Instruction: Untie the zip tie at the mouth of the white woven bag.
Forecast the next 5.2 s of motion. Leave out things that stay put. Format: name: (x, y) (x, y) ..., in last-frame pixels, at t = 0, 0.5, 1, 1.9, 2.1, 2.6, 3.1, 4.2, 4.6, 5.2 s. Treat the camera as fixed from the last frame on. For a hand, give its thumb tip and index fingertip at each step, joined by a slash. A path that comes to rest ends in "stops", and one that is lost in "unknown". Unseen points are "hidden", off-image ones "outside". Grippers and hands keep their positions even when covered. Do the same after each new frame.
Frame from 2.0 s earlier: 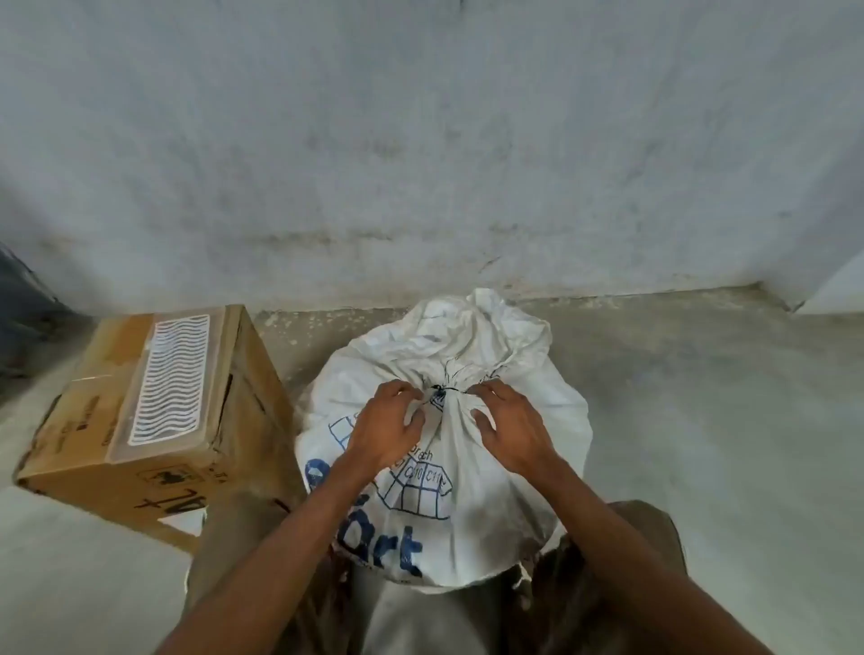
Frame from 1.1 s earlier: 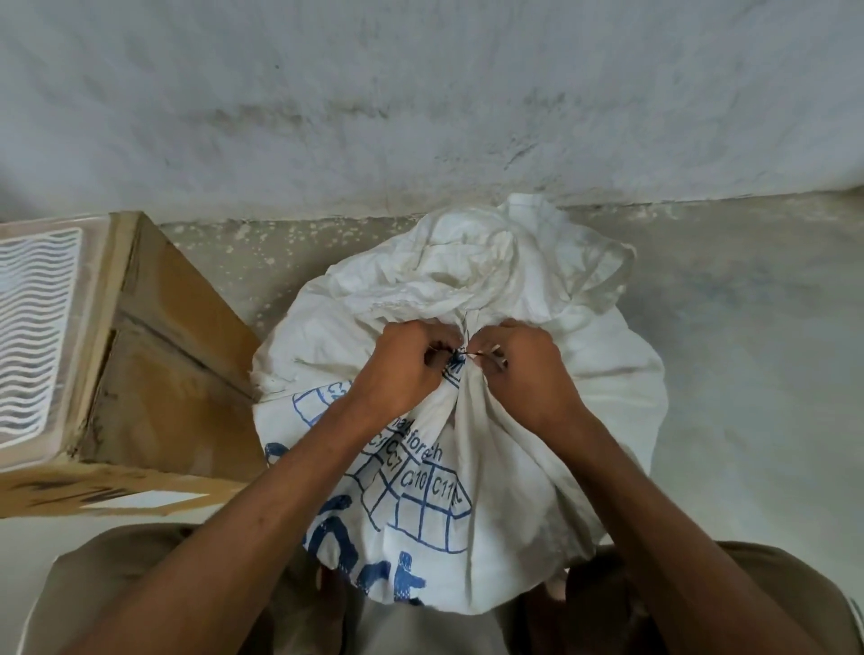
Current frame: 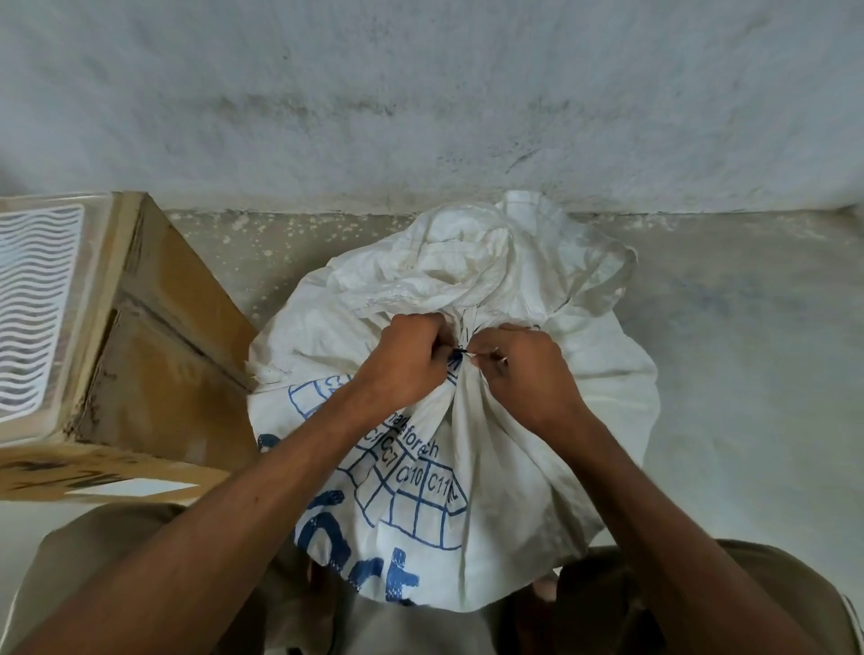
black zip tie: (459, 351) (458, 351) (459, 355) (455, 346) (460, 353) (449, 345) (435, 349) (449, 337) stops
small metal pick tool: (493, 357) (494, 355) (489, 360) (493, 357) (495, 359) (496, 355) (468, 351) stops
left hand: (443, 347)/(449, 345) (433, 344)/(436, 358) (436, 348)/(437, 346) (446, 351)/(442, 352) (449, 340)/(445, 347) (434, 339)/(435, 339) (410, 347)/(428, 350) (440, 323)/(448, 342) (435, 352)/(444, 344) (435, 347)/(446, 350)
right hand: (480, 357)/(467, 351) (480, 350)/(468, 354) (477, 358)/(468, 363) (480, 355)/(470, 356) (480, 355)/(470, 354) (474, 348)/(470, 347) (455, 347)/(450, 348) (464, 342)/(463, 346) stops

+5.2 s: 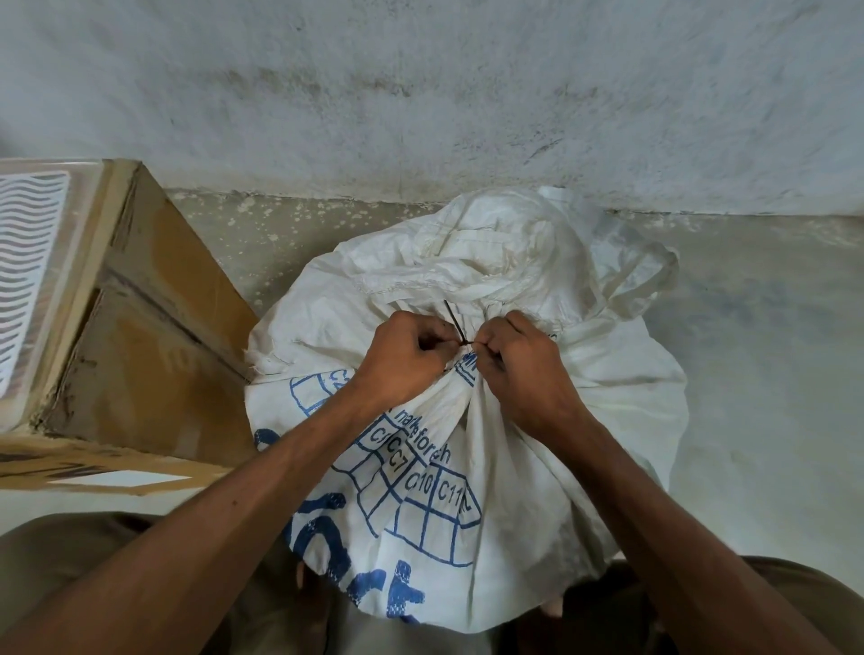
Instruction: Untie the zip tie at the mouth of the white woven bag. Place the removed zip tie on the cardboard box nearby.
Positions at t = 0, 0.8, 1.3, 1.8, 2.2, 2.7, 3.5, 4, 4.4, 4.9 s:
black zip tie: (463, 338) (472, 335) (475, 328) (477, 327) (470, 321) (487, 318) (559, 387) outside outside (28, 327)
small metal pick tool: (491, 351) (504, 350) (510, 344) (511, 344) (511, 346) (519, 339) (611, 432) hidden hidden hidden
left hand: (450, 345)/(462, 348) (460, 339)/(458, 333) (456, 329)/(457, 332) (463, 322)/(460, 332) (462, 319)/(446, 327) (431, 306)/(423, 304) (441, 426)/(443, 402) outside/(496, 620) outside outside
right hand: (485, 346)/(484, 348) (491, 348)/(489, 349) (490, 339)/(493, 342) (492, 339)/(496, 344) (490, 339)/(495, 344) (498, 330)/(501, 333) (567, 417)/(574, 425) outside outside outside/(56, 267)

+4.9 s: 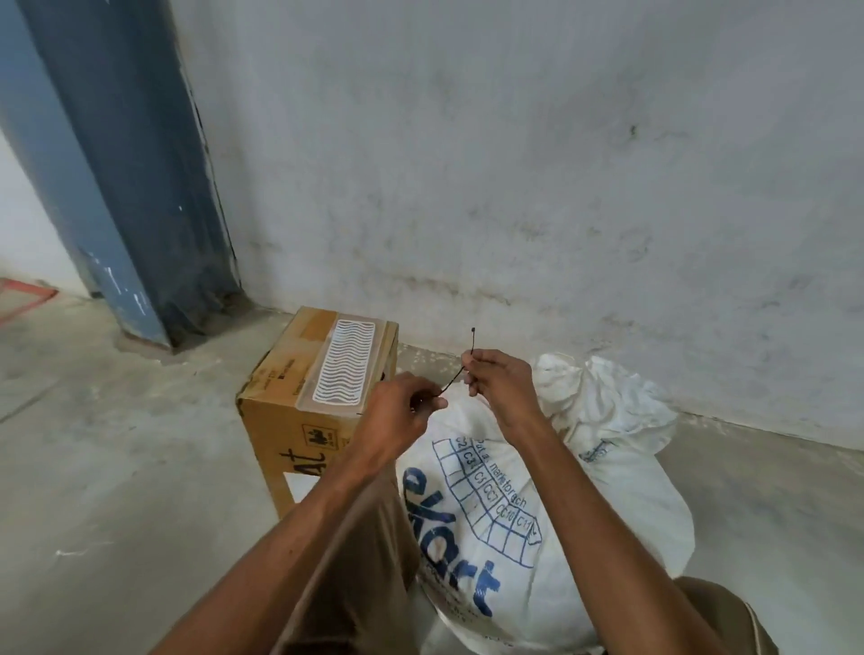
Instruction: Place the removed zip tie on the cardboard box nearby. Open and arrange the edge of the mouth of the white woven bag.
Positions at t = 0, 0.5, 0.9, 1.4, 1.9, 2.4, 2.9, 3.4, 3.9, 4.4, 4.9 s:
white woven bag: (547, 500) (547, 500) (547, 500) (547, 500) (547, 500) (540, 486) (551, 494) (548, 543) (546, 550) (557, 558) (555, 571)
black zip tie: (456, 375) (363, 349) (358, 343) (354, 372) stops
small metal pick tool: hidden hidden (388, 344) (481, 410) (580, 463) hidden hidden hidden hidden hidden hidden
left hand: (442, 400)/(440, 390) (345, 369)/(352, 364) (350, 364)/(350, 359) (441, 416)/(438, 404) (529, 457)/(530, 446) (546, 443)/(540, 444) (515, 428)/(513, 429) (486, 450)/(482, 460) (500, 471)/(506, 447) (559, 414)/(569, 393) (563, 444)/(565, 426)
right hand: (464, 362)/(464, 364) (362, 334)/(367, 336) (372, 344)/(373, 345) (467, 408)/(464, 409) (572, 465)/(573, 457) (560, 452)/(561, 452) (626, 482)/(629, 479) (627, 514)/(622, 527) (619, 496)/(625, 498) (636, 481)/(677, 523) (713, 458)/(660, 470)

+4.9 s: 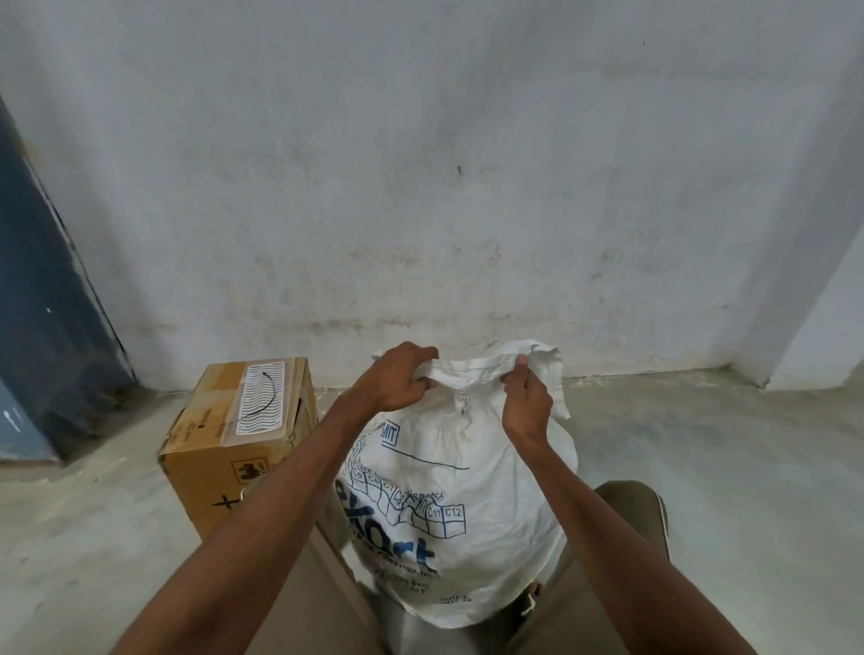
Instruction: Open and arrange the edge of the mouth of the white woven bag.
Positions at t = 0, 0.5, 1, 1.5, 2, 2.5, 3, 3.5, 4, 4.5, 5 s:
white woven bag: (456, 483) (458, 462) (463, 483) (459, 469) (458, 457) (464, 461) (460, 459) (458, 444) (472, 443) (480, 462) (470, 443)
left hand: (432, 384)/(432, 372) (441, 337)/(451, 320) (487, 401)/(481, 390) (494, 452)/(487, 423) (472, 449)/(475, 445) (441, 427)/(433, 418) (429, 382)/(420, 364) (427, 383)/(418, 369) (416, 332)/(412, 316) (412, 326)/(403, 324) (399, 311)/(403, 312)
right hand: (521, 360)/(501, 383) (516, 305)/(524, 323) (519, 323)/(528, 339) (539, 438)/(555, 435) (524, 436)/(520, 391) (472, 437)/(486, 419) (467, 384)/(472, 367) (474, 375)/(476, 357) (517, 328)/(512, 318) (544, 328)/(538, 318) (486, 326)/(492, 311)

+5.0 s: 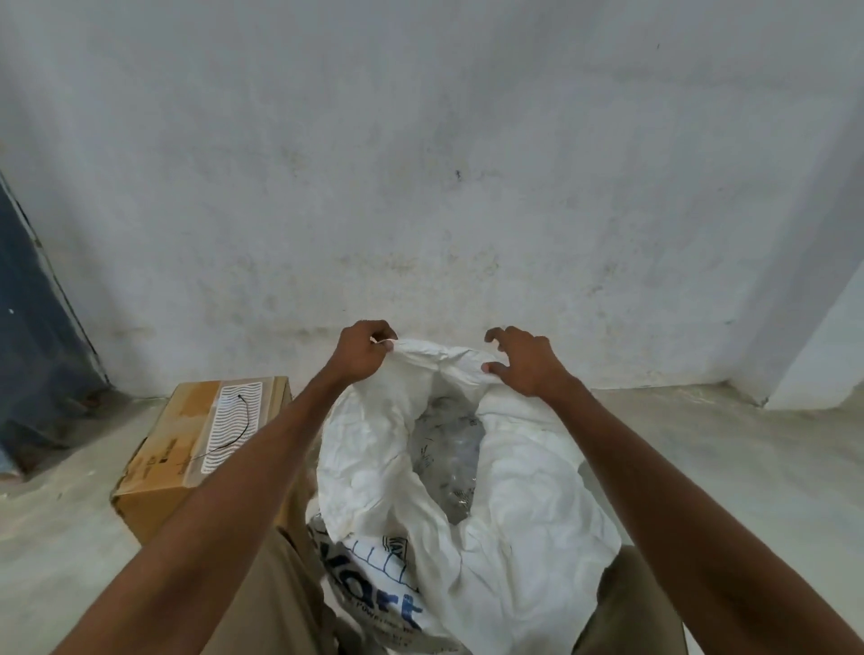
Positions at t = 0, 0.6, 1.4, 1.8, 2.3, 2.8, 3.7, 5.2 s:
white woven bag: (462, 500) (458, 473) (467, 482) (466, 485) (465, 483) (472, 479) (475, 488) (485, 490)
left hand: (386, 344)/(391, 344) (409, 335)/(414, 340) (438, 363)/(438, 364) (430, 358)/(427, 374) (431, 361)/(431, 370) (458, 372)/(459, 377) (475, 366)/(473, 379) (545, 378)/(542, 394)
right hand: (483, 363)/(490, 345) (464, 338)/(467, 353) (471, 349)/(481, 365) (478, 356)/(472, 361) (467, 377)/(476, 363) (480, 359)/(508, 374) (514, 386)/(533, 402) (568, 379)/(581, 414)

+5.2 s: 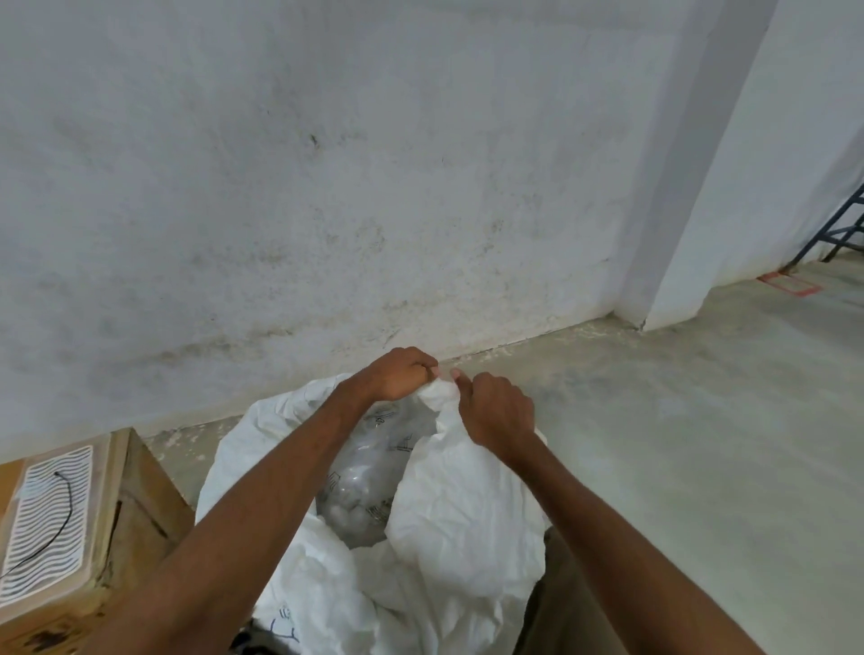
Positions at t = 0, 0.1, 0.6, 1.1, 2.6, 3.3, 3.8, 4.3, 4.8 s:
white woven bag: (385, 520) (383, 525) (380, 528) (385, 529) (372, 544) (365, 554) (336, 554) (341, 630) (329, 644)
left hand: (434, 371)/(432, 391) (443, 374)/(434, 396) (450, 385)/(454, 384) (410, 373)/(413, 380) (449, 410)/(451, 412) (438, 417)/(435, 436) (448, 543)/(425, 461) (385, 555)/(381, 521) (341, 514)/(347, 494)
right hand: (455, 370)/(476, 402) (465, 365)/(467, 401) (482, 363)/(461, 412) (487, 432)/(494, 402) (456, 433)/(448, 435) (449, 427)/(442, 456) (479, 437)/(462, 438) (434, 446)/(434, 437) (389, 543)/(403, 455)

